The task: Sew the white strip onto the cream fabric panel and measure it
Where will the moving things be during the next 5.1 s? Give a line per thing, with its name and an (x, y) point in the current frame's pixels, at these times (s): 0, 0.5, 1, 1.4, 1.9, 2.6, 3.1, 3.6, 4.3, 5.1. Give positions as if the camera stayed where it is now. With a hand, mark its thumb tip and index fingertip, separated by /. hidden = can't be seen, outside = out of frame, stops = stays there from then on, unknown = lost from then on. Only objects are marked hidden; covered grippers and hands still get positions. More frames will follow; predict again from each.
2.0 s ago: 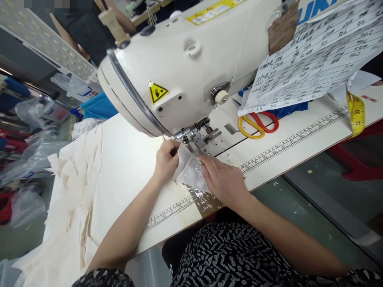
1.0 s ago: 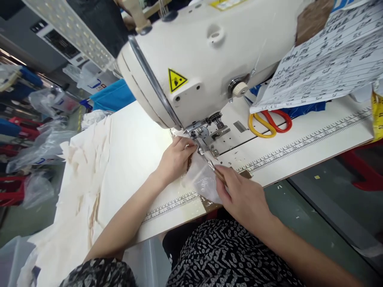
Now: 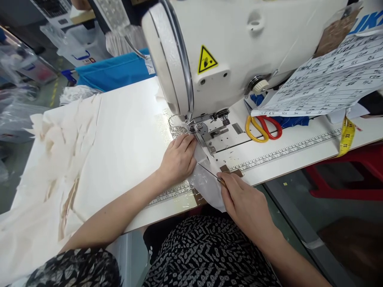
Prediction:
wooden-handled awl: (219, 180) (214, 175) (211, 170) (206, 163) (211, 164) (228, 171) (237, 169) (236, 169) (210, 164) (199, 151)
cream fabric panel: (206, 177) (206, 174) (203, 165) (199, 161) (194, 158) (194, 144) (184, 135) (180, 129) (177, 122) (176, 121)
left hand: (193, 154)/(197, 140) (197, 162)/(201, 145) (198, 161)/(200, 145) (194, 155)/(196, 140) (191, 148)/(193, 137) (201, 158)/(200, 144) (200, 160)/(200, 145) (201, 162)/(201, 145) (197, 153)/(196, 140) (193, 149)/(196, 141)
right hand: (226, 183)/(219, 176) (222, 179)/(215, 173) (218, 174)/(211, 169) (213, 168)/(207, 164) (210, 170)/(206, 165) (225, 177)/(221, 170) (235, 174)/(231, 167) (234, 174)/(230, 168) (215, 171)/(210, 160) (199, 163)/(197, 155)

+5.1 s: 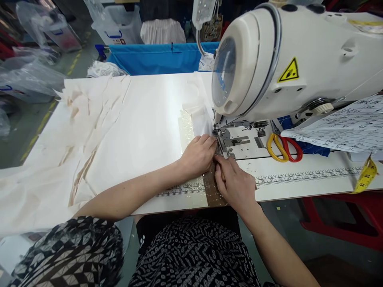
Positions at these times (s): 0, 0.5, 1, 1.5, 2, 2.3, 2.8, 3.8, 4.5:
wooden-handled awl: (220, 154) (220, 150) (215, 170) (212, 171) (216, 168) (178, 151) (220, 183) hidden (249, 225)
cream fabric panel: (202, 120) (202, 114) (197, 104) stops
cream fabric panel: hidden hidden hidden (73, 170) (63, 168) (135, 151) (173, 168) (192, 170) (188, 198)
small cream fabric scrap: hidden hidden hidden hidden hidden hidden (130, 141) (153, 119) (153, 119)
left hand: (213, 151)/(215, 143) (211, 148)/(214, 140) (177, 157)/(181, 152) (64, 186)/(73, 188) (48, 181)/(59, 177) (166, 183)/(168, 183) (156, 167)/(161, 162) (156, 153)/(154, 141) (158, 168)/(152, 172)
right hand: (219, 165)/(216, 157) (218, 162)/(215, 152) (214, 179)/(208, 162) (212, 184)/(215, 173) (210, 178)/(213, 170) (170, 159)/(169, 149) (208, 191)/(205, 187) unknown

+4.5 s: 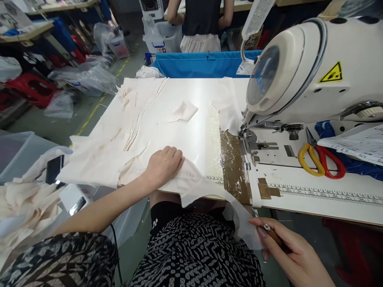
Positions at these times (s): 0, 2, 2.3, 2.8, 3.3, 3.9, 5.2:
wooden-handled awl: (267, 228) hidden hidden hidden (306, 273) (294, 242) (269, 212)
cream fabric panel: (206, 188) (252, 199) (251, 195) (250, 189) (254, 187) (254, 179) (247, 181)
left hand: (183, 157)/(176, 160) (237, 164)/(237, 146) (240, 160)/(240, 143) (238, 154)/(240, 140) (240, 159)/(243, 149) (239, 160)/(243, 149) (237, 154)/(240, 146)

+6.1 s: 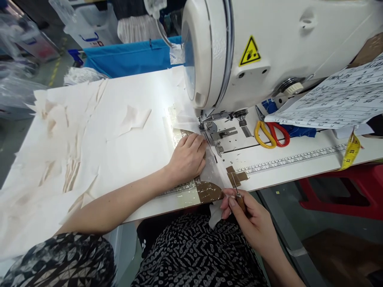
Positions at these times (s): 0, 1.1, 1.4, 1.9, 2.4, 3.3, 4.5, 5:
wooden-handled awl: (239, 197) (219, 206) (225, 167) (212, 150) (211, 147) (222, 181) (238, 197) (236, 200)
cream fabric panel: (212, 167) (206, 179) (210, 157) (206, 150) (202, 148) (212, 168) (227, 187) (218, 195)
left hand: (202, 155)/(206, 142) (196, 135)/(199, 135) (201, 135)/(198, 136) (200, 134)/(199, 136) (195, 135)/(196, 135) (202, 142)/(203, 142) (192, 145)/(204, 137) (194, 144)/(205, 138)
right hand: (231, 197)/(224, 195) (219, 210)/(201, 195) (227, 174)/(225, 164) (215, 156)/(210, 148) (214, 155)/(210, 147) (226, 182)/(218, 175) (238, 202)/(224, 200) (231, 204)/(223, 194)

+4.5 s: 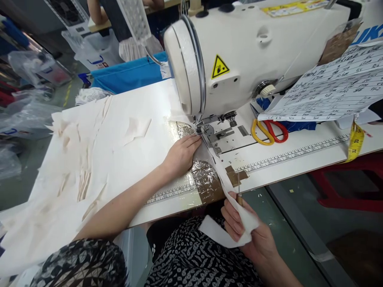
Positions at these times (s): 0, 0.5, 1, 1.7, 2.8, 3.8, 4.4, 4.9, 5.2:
wooden-handled awl: (239, 196) (237, 199) (236, 187) (228, 167) (204, 174) (210, 151) stops
cream fabric panel: (227, 187) (219, 196) (215, 192) (210, 179) (199, 174) (199, 161) stops
left hand: (191, 149)/(202, 140) (193, 148)/(203, 141) (192, 144)/(203, 143) (190, 146)/(203, 142) (196, 139)/(198, 140) (196, 136)/(198, 139) (197, 135)/(196, 137) (197, 136)/(197, 137) (194, 136)/(195, 137)
right hand: (238, 201)/(226, 200) (233, 204)/(225, 195) (229, 192)/(221, 186) (222, 173)/(216, 167) (207, 178)/(197, 168) (213, 155)/(210, 148) stops

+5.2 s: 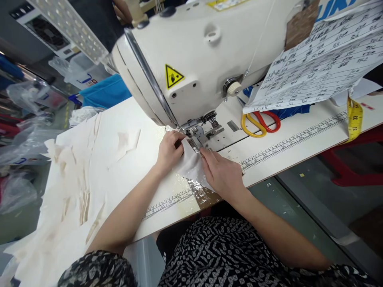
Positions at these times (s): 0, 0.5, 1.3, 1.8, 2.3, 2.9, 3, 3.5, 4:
wooden-handled awl: (200, 151) (200, 153) (228, 193) (225, 185) (219, 179) (211, 172) (209, 170) (207, 167) (221, 173)
cream fabric panel: (190, 165) (191, 166) (208, 186) (209, 182) (208, 179) (202, 168) (200, 166) (195, 164) (199, 159)
left hand: (184, 140)/(186, 141) (181, 141)/(187, 143) (190, 157)/(196, 145) (192, 158)/(194, 143) (196, 165)/(196, 147) (195, 163)/(196, 148) (193, 161)/(194, 146) (186, 153)/(192, 143) (198, 162)/(198, 149)
right hand: (204, 157)/(200, 149) (204, 157)/(201, 147) (231, 198)/(224, 191) (231, 189)/(223, 184) (227, 184)/(220, 179) (218, 177)/(212, 172) (216, 176)/(210, 171) (212, 175)/(207, 169) (225, 178)/(218, 174)

